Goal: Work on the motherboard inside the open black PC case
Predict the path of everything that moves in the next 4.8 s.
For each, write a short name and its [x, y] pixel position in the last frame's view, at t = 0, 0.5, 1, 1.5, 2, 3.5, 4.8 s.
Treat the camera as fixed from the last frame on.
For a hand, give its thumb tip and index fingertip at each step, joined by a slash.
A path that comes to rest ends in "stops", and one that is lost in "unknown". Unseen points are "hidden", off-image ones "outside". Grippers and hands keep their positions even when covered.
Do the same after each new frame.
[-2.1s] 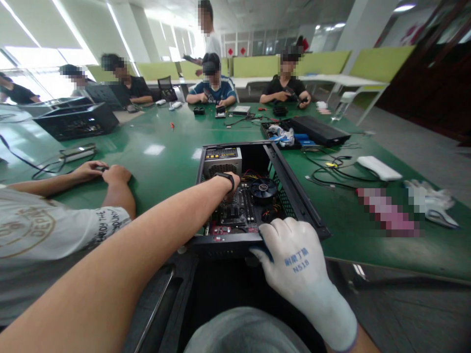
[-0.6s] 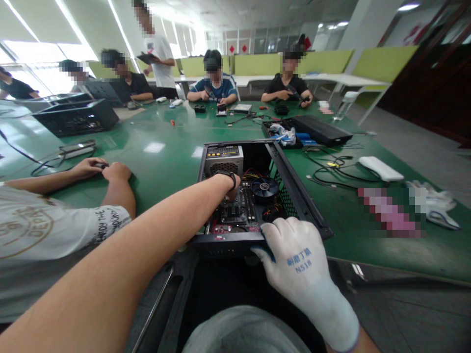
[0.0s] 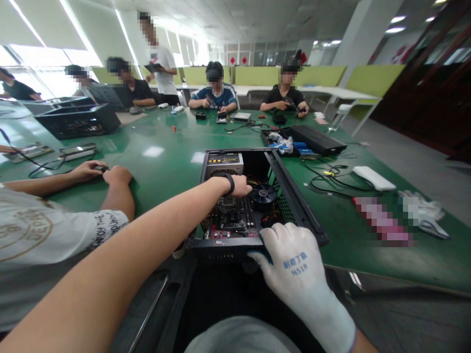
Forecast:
open black PC case: [249, 204] [243, 166] [237, 142] [239, 147] [243, 175] [248, 206] [246, 204]
left hand: [249, 188]/[242, 185] [236, 137]/[234, 145] [227, 151]/[225, 158] [222, 152]/[221, 148] [238, 163]/[236, 154] [227, 212]/[229, 196] [226, 213]/[229, 197]
right hand: [257, 249]/[266, 243] [241, 180]/[252, 174] [241, 149]/[244, 142] [241, 158]/[244, 150] [245, 199]/[251, 190] [255, 255]/[259, 245] [255, 255]/[260, 245]

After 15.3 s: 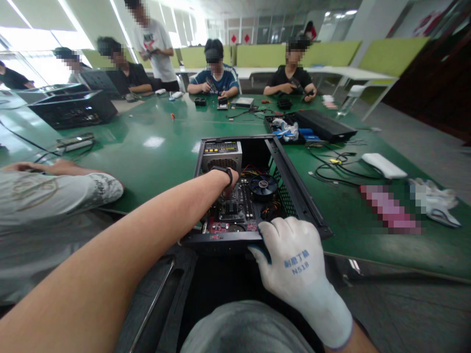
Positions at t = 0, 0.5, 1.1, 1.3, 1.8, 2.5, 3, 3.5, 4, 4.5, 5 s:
open black PC case: [249, 193] [249, 194] [249, 194] [249, 194] [249, 194] [250, 194] [249, 194] [249, 194] [243, 164] [238, 131] [238, 134]
left hand: [226, 199]/[228, 187] [226, 200]/[228, 189] [226, 200]/[229, 189] [226, 200]/[228, 190] [225, 201]/[229, 189] [225, 200]/[228, 188] [227, 200]/[228, 192] [250, 183]/[239, 183] [226, 129]/[226, 138] [216, 144]/[214, 153] [211, 151]/[210, 153]
right hand: [256, 245]/[262, 233] [256, 245]/[262, 234] [256, 245]/[262, 234] [256, 245]/[262, 233] [256, 246]/[262, 232] [256, 246]/[262, 234] [256, 245]/[262, 234] [251, 245]/[263, 237] [244, 184]/[257, 176] [243, 139]/[246, 131] [242, 144]/[246, 136]

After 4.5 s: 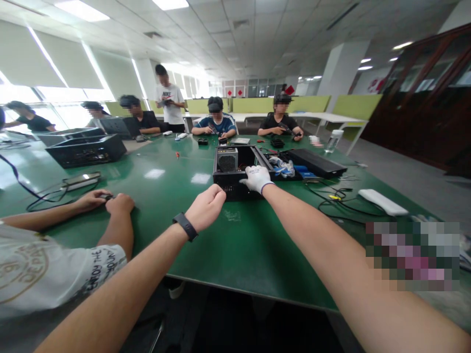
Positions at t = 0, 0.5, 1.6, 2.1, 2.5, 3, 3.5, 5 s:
open black PC case: [241, 173] [241, 176] [259, 245] stops
left hand: [223, 192]/[221, 200] [218, 198]/[217, 198] [244, 246]/[241, 232] [235, 247]/[236, 227] [236, 246]/[236, 227] [238, 245]/[237, 227] [237, 245]/[236, 227] [234, 248]/[237, 230]
right hand: [245, 180]/[248, 173] [245, 185]/[248, 177] [273, 313]/[280, 298] stops

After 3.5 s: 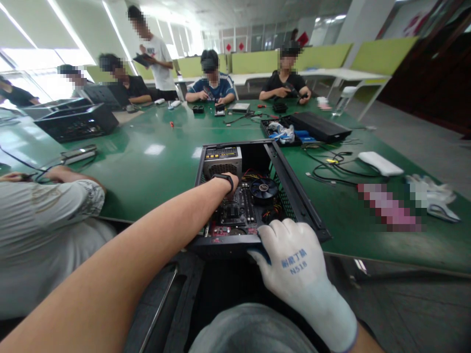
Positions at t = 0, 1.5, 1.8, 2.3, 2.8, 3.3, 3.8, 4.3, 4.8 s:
open black PC case: [249, 198] [249, 198] [249, 198] [249, 199] [249, 198] [249, 199] [249, 198] [247, 200] [241, 166]
left hand: [231, 204]/[231, 189] [228, 206]/[231, 191] [228, 206]/[231, 192] [228, 205]/[230, 192] [230, 205]/[231, 192] [231, 204]/[232, 193] [234, 203]/[232, 193] [253, 179]/[241, 182] [229, 136]/[229, 148]
right hand: [256, 248]/[262, 237] [256, 248]/[262, 237] [256, 248]/[262, 236] [255, 247]/[262, 237] [255, 248]/[262, 237] [255, 247]/[261, 237] [254, 248]/[263, 239] [251, 246]/[263, 238] [242, 180]/[254, 173]

